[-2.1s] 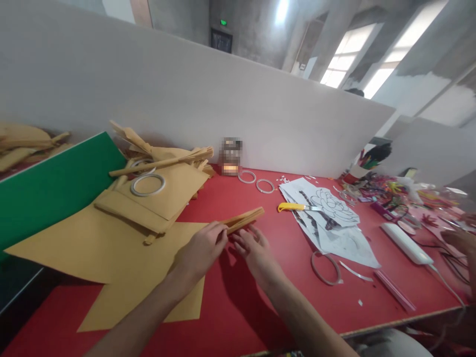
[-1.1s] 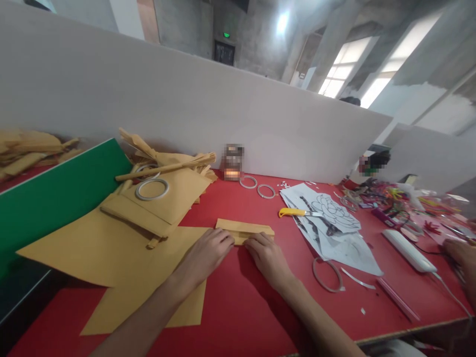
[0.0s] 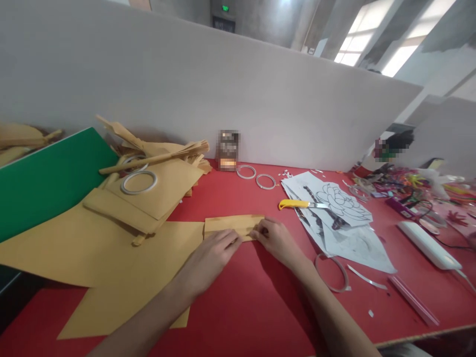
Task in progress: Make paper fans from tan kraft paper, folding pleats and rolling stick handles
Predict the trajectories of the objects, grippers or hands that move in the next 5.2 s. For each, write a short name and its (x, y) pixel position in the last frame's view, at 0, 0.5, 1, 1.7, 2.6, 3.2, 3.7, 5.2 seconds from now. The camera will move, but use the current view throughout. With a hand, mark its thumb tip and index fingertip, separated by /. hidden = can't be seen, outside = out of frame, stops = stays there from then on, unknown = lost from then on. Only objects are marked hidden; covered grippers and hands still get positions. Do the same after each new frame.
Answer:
left hand: (231, 249)/(248, 245) (220, 250)/(247, 238) (223, 246)/(247, 237) (233, 251)/(248, 236) (232, 250)/(249, 236) (216, 242)/(227, 244) (212, 248)/(221, 254) (211, 264)/(225, 246)
right hand: (254, 231)/(259, 237) (262, 229)/(267, 235) (262, 230)/(269, 235) (261, 228)/(270, 233) (253, 251)/(243, 232) (251, 252)/(241, 235) (251, 252)/(241, 237) (272, 253)/(263, 240)

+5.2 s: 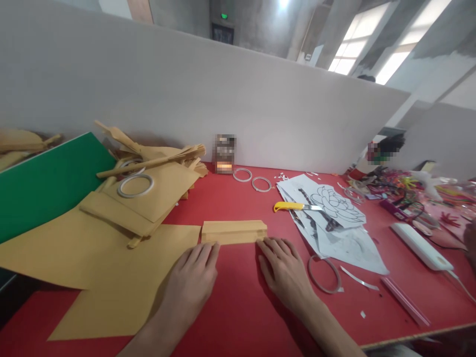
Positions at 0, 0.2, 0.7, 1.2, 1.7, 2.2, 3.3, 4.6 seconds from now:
pleated tan kraft paper strip: (234, 232) (235, 231) (235, 230) (235, 231) (232, 229) (221, 229) (230, 231) (228, 229)
left hand: (205, 265)/(219, 249) (206, 264)/(213, 247) (235, 262)/(241, 242) (219, 267)/(225, 244) (210, 259)/(220, 246) (200, 219)/(220, 201) (219, 234)/(216, 244) (210, 236)/(199, 243)
right hand: (265, 255)/(257, 242) (264, 256)/(257, 242) (261, 257)/(254, 241) (263, 257)/(255, 241) (235, 246)/(233, 246) (233, 233)/(226, 229) (245, 228)/(247, 235) (230, 243)/(220, 242)

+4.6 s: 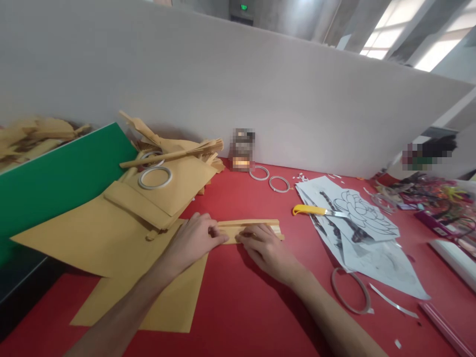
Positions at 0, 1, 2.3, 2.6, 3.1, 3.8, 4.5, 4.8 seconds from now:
left hand: (226, 235)/(214, 241) (222, 236)/(211, 239) (249, 246)/(262, 249) (250, 244)/(264, 247) (251, 248)/(262, 250) (250, 250)/(272, 240) (234, 262)/(244, 239) (231, 256)/(237, 233)
right hand: (247, 245)/(236, 242) (247, 251)/(235, 243) (272, 234)/(272, 238) (276, 234)/(279, 240) (275, 234)/(282, 240) (278, 258)/(268, 240) (279, 262)/(274, 239) (266, 265)/(267, 250)

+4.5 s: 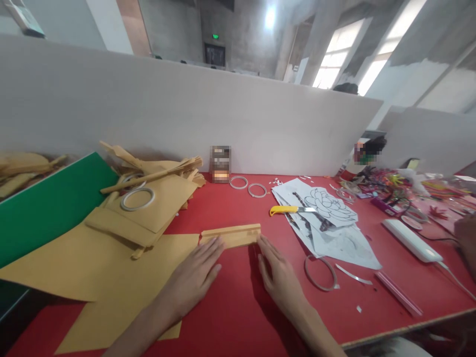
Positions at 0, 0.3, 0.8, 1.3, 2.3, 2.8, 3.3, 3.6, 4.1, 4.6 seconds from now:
pleated tan kraft paper strip: (231, 236) (231, 239) (222, 217) (225, 237) (228, 237) (227, 235) (229, 237) (226, 238) stops
left hand: (219, 267)/(227, 244) (215, 261)/(221, 239) (213, 258)/(222, 239) (206, 249)/(214, 247) (219, 239)/(210, 247) (216, 235)/(201, 241) (221, 240)/(206, 249) stops
right hand: (258, 259)/(253, 240) (244, 262)/(248, 250) (232, 228)/(232, 233) (237, 246)/(236, 252) (244, 235)/(244, 244) (247, 233)/(250, 241) (228, 239)/(228, 245) (230, 237)/(233, 240) stops

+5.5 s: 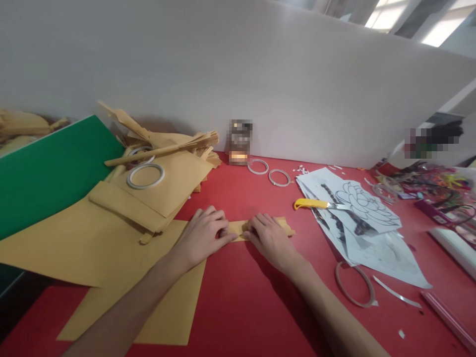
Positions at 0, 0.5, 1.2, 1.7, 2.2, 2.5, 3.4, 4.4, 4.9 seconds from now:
pleated tan kraft paper strip: (242, 230) (249, 227) (256, 226) (255, 227) stops
left hand: (237, 233)/(221, 238) (245, 245)/(246, 249) (271, 244)/(276, 233) (271, 253)/(279, 228) (266, 254)/(276, 229) (262, 250)/(275, 229) (259, 248)/(275, 236) stops
right hand: (246, 230)/(249, 233) (246, 230)/(249, 233) (274, 226)/(275, 230) (285, 226)/(287, 231) (284, 226)/(285, 232) (282, 226)/(278, 228) (282, 232)/(281, 234) (282, 227)/(283, 231) (283, 228)/(284, 232)

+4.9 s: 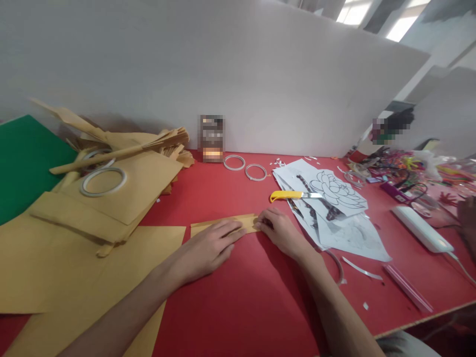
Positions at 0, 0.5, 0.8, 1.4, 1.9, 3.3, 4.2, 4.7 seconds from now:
pleated tan kraft paper strip: (225, 225) (225, 225) (225, 224) (227, 226) (228, 226) (227, 228) (209, 213) (203, 217)
left hand: (231, 244)/(249, 234) (230, 243)/(247, 234) (229, 243)/(249, 233) (208, 247)/(227, 236) (220, 236)/(227, 239) (208, 256)/(219, 253) (204, 222)/(205, 222) (205, 230)/(206, 238)
right hand: (258, 223)/(259, 227) (262, 220)/(260, 224) (271, 243)/(249, 228) (261, 246)/(247, 229) (251, 243)/(241, 233) (251, 232)/(246, 232) (209, 228)/(213, 224) (233, 224)/(224, 223)

